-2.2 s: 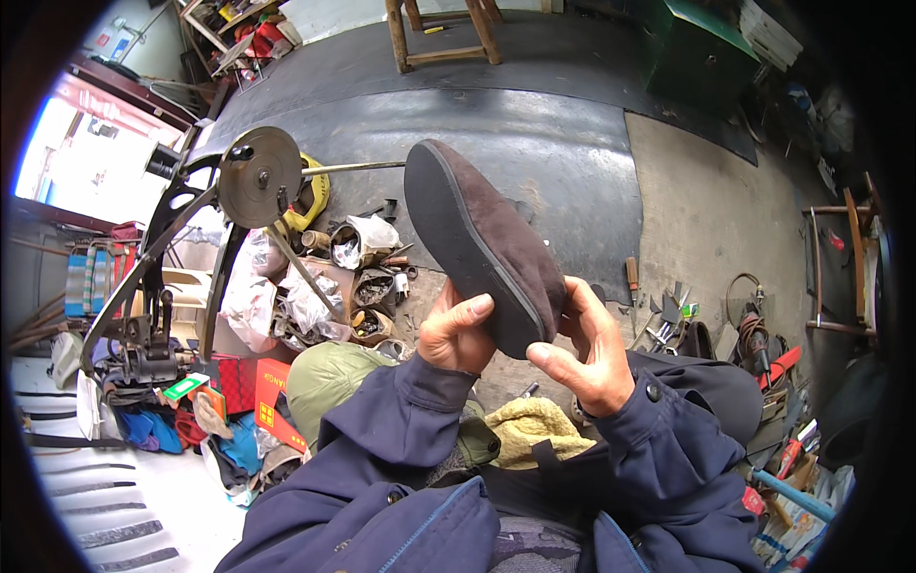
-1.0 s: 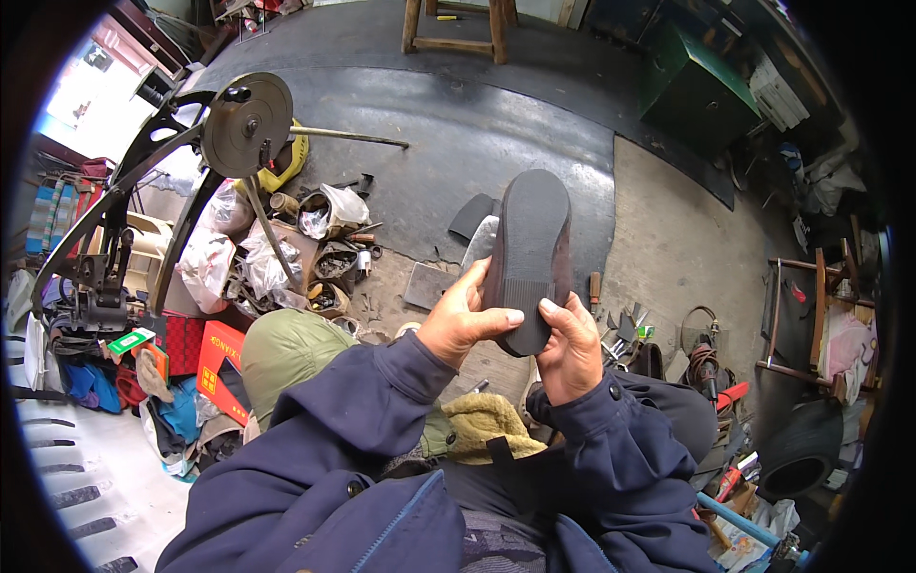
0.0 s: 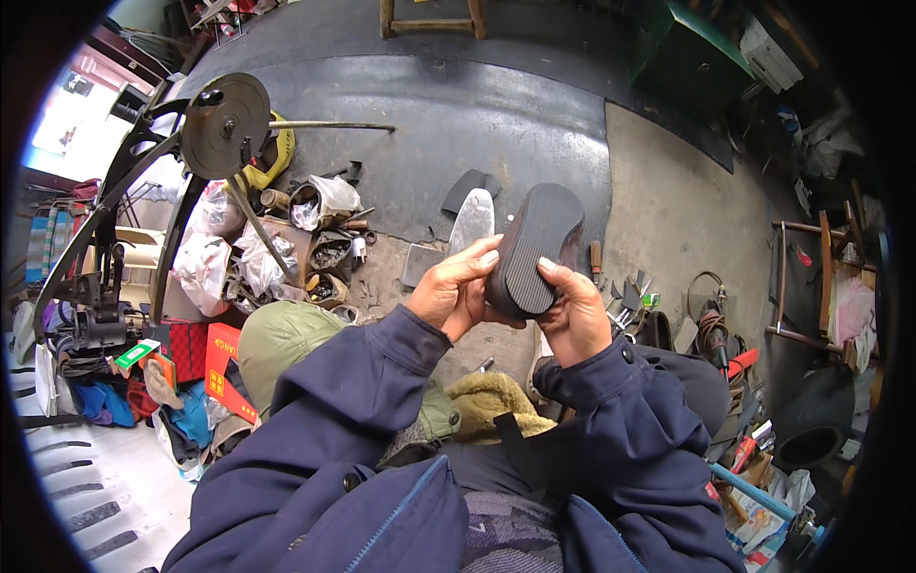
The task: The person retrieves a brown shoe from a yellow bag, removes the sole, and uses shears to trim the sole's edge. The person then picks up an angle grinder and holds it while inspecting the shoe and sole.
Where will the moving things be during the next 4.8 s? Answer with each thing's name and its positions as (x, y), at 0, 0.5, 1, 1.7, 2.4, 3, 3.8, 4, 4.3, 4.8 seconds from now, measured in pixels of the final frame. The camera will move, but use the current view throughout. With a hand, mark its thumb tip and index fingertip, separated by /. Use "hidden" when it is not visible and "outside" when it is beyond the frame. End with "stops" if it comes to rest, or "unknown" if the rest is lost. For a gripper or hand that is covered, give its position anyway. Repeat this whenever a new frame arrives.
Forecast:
brown suede shoe with black sole: (537, 249) (559, 249) (550, 262) (548, 267) (544, 264) (564, 227) (528, 230) (491, 217) (478, 211) (477, 209)
left hand: (489, 250)/(519, 238) (546, 315)/(532, 231) (550, 308)/(531, 249) (551, 306)/(531, 253) (563, 326)/(528, 263) (527, 288)/(532, 251) (516, 290)/(524, 252) (507, 278)/(508, 242) (511, 279)/(506, 242) (495, 272)/(509, 236)
right hand: (547, 263)/(528, 256) (575, 252)/(548, 245) (573, 261)/(547, 254) (572, 263)/(550, 256) (582, 265)/(551, 258) (546, 298)/(545, 264) (535, 295)/(549, 252) (530, 306)/(564, 256) (513, 311)/(543, 274) (524, 305)/(550, 273)

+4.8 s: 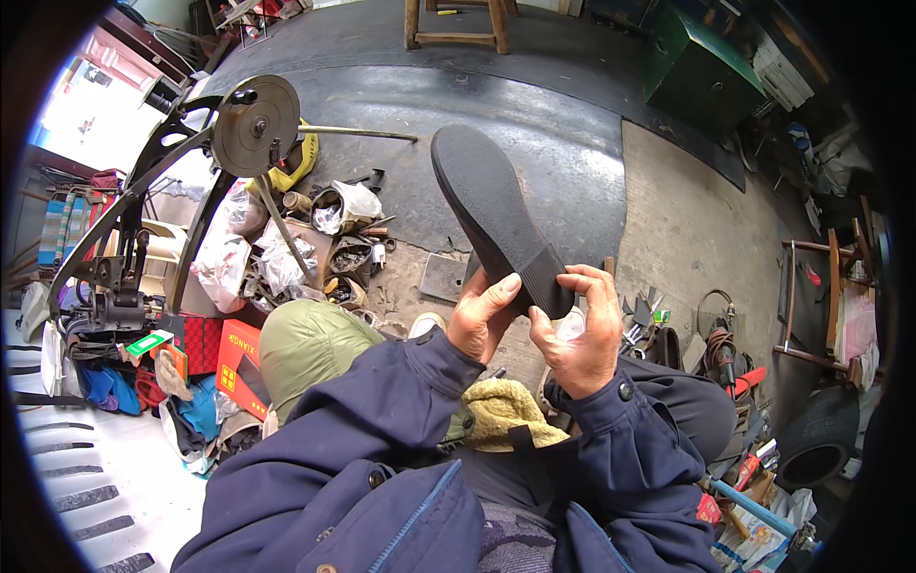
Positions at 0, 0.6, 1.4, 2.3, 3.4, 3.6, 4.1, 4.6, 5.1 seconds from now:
brown suede shoe with black sole: (499, 219) (505, 219) (506, 228) (514, 233) (574, 251) stops
left hand: (514, 280)/(528, 246) (516, 285)/(532, 255) (491, 260)/(509, 243) (474, 260)/(515, 248) (537, 291)/(541, 245) (533, 292)/(538, 241) (539, 305)/(540, 234) unknown
right hand: (541, 312)/(566, 283) (544, 311)/(569, 283) (588, 280)/(571, 271) (554, 302)/(546, 279) (560, 312)/(566, 262) (564, 308)/(569, 263) stops

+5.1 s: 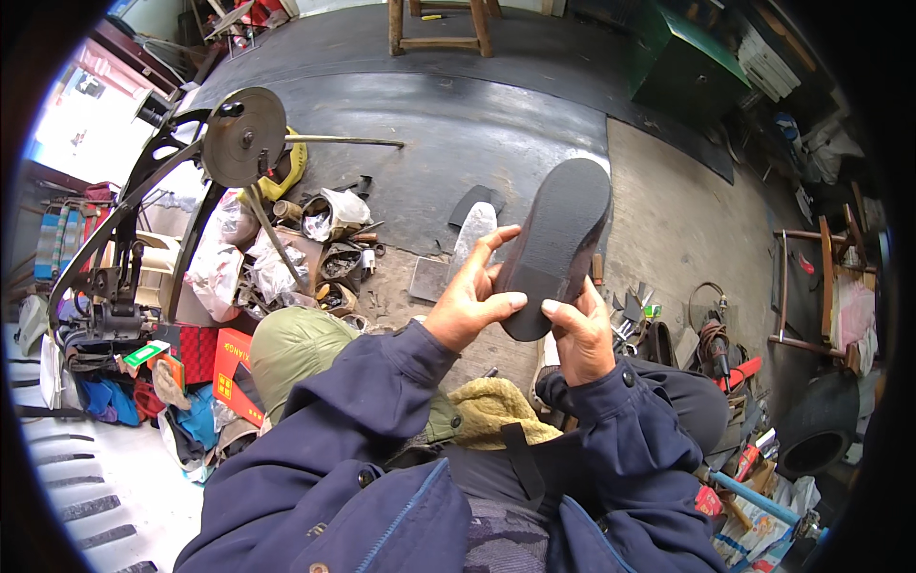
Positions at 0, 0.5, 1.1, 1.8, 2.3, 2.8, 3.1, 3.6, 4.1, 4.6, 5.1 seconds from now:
brown suede shoe with black sole: (555, 246) (552, 247) (482, 182) (487, 215) (481, 208) (468, 186) (470, 236) (466, 279) (480, 256) stops
black ribbed rubber heel piece: hidden hidden (559, 288) (559, 288) (560, 289) (565, 215) (620, 248) (574, 335) (554, 329) (536, 339) (525, 365)
left hand: (524, 303)/(518, 230) (529, 307)/(517, 229) (452, 250)/(433, 182) (468, 275)/(446, 216) (467, 275)/(445, 229) (435, 197)/(439, 182) (437, 237)/(443, 205) (446, 327)/(425, 272) (457, 291)/(441, 249) (486, 333)/(524, 340) (521, 358)/(543, 355)
right hand: (550, 305)/(552, 258) (558, 302)/(554, 261) (614, 274)/(606, 261) (564, 294)/(576, 290) (558, 301)/(578, 290) (566, 213)/(573, 217) (616, 238)/(623, 240) (572, 314)/(586, 308) (568, 310)/(575, 298) (552, 353)/(560, 335) (570, 361)/(560, 344)

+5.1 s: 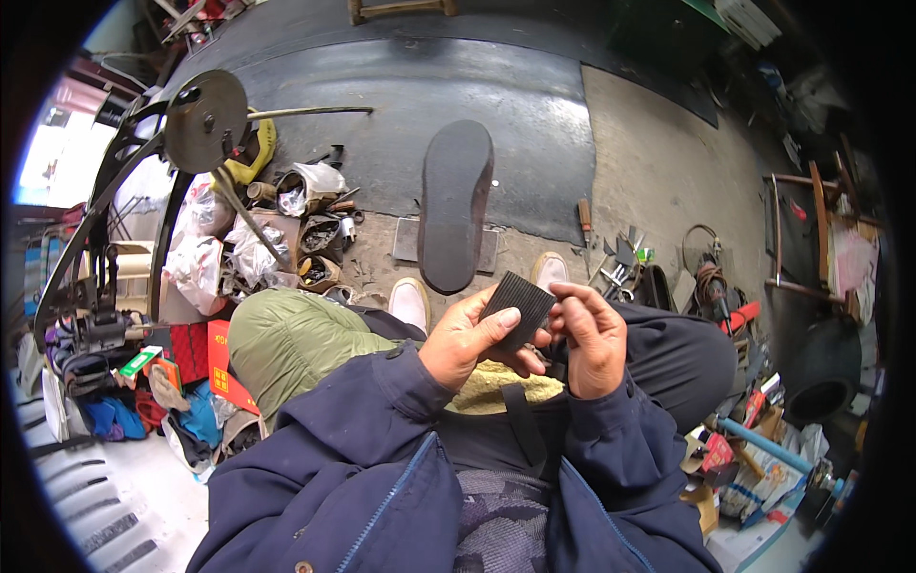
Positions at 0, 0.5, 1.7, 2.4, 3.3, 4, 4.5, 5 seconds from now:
brown suede shoe with black sole: (654, 286) (654, 286) (650, 292) (572, 316) (539, 282) (561, 282) (572, 254) (543, 245)
black ribbed rubber heel piece: (515, 311) (537, 307) (542, 304) (576, 335) (563, 295) (572, 316) (592, 307) (607, 289)
left hand: (511, 305)/(535, 301) (515, 302)/(542, 297) (532, 315)/(530, 312) (591, 367)/(595, 345) (546, 271)/(536, 300) (540, 295)/(510, 294) (566, 310)/(574, 283) (573, 302)/(579, 271)
right hand: (565, 305)/(552, 288) (588, 285)/(578, 282) (650, 316)/(656, 306) (619, 311)/(613, 300) (601, 294)/(598, 294) (577, 305)/(568, 293) (599, 291)/(602, 272) (597, 317)/(624, 279)

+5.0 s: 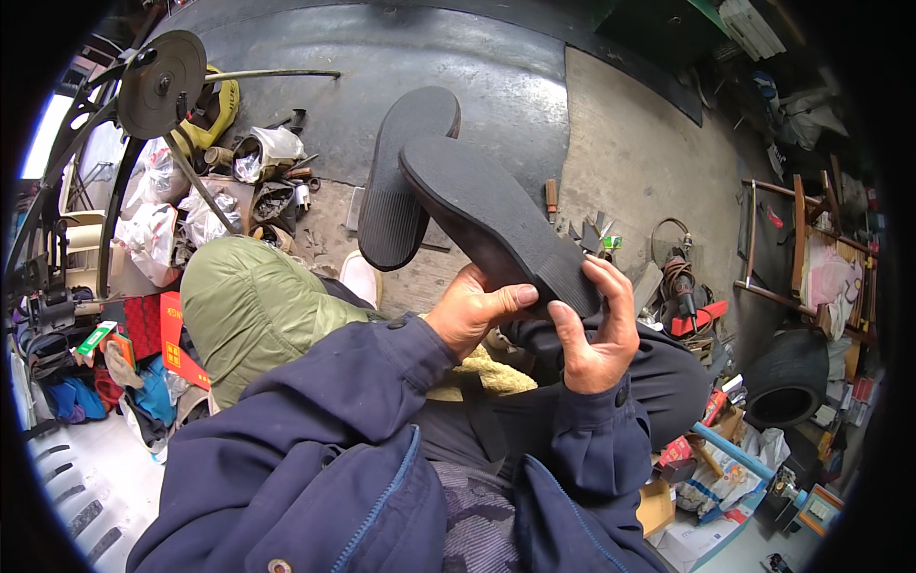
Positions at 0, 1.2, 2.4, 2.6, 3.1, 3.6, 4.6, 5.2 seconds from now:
brown suede shoe with black sole: (498, 225) (488, 219) (477, 253) (482, 247) (462, 220) (457, 205) (480, 213) (499, 243)
black ribbed rubber heel piece: (570, 279) (570, 280) (532, 324) (533, 317) (526, 295) (526, 295) (531, 295) (529, 327)
left hand: (530, 289)/(540, 255) (539, 299)/(546, 262) (484, 325)/(522, 268) (489, 315)/(523, 260) (503, 286)/(502, 242) (502, 268)/(506, 236) (506, 271)/(523, 259) (529, 315)/(537, 273)
right hand: (556, 307)/(589, 268) (552, 311)/(587, 277) (544, 344)/(575, 307) (547, 334)/(576, 302) (511, 326)/(557, 272) (512, 325)/(557, 270) (516, 323)/(548, 270) (545, 299)/(536, 267)

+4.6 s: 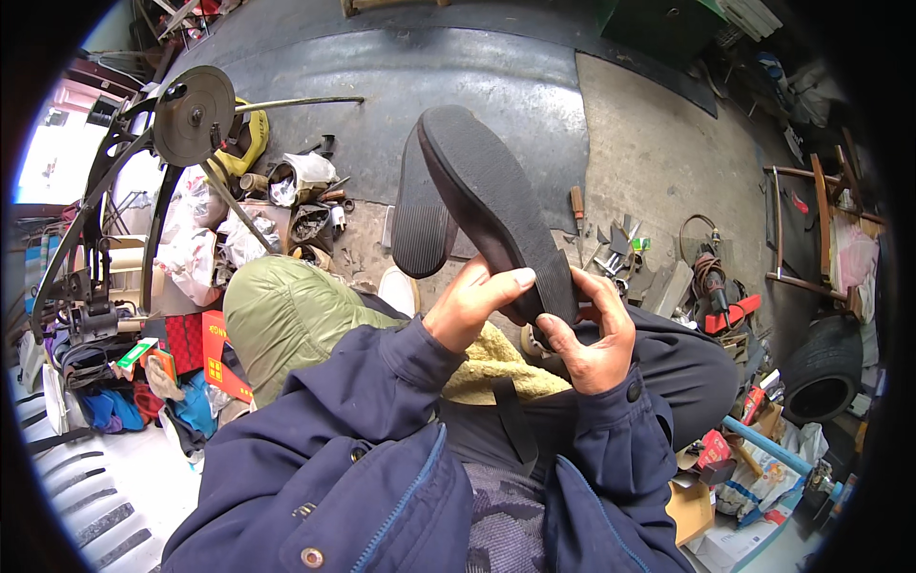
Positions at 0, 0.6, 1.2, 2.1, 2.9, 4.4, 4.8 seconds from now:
brown suede shoe with black sole: (501, 219) (523, 247) (545, 278) (571, 239) (541, 231) (526, 273) (523, 274)
black ribbed rubber heel piece: (555, 294) (556, 325) (583, 311) (550, 312) (542, 298) (545, 278) (545, 278)
left hand: (528, 270)/(546, 260) (552, 311)/(560, 273) (531, 274)/(562, 291) (543, 294)/(542, 255) (529, 274)/(546, 253) (524, 248)/(541, 261) (527, 248)/(541, 262)
right hand: (542, 322)/(571, 269) (569, 298)/(561, 268) (587, 288)/(571, 252) (570, 294)/(601, 247) (558, 314)/(583, 249) (560, 300)/(560, 251) (553, 301)/(557, 255)

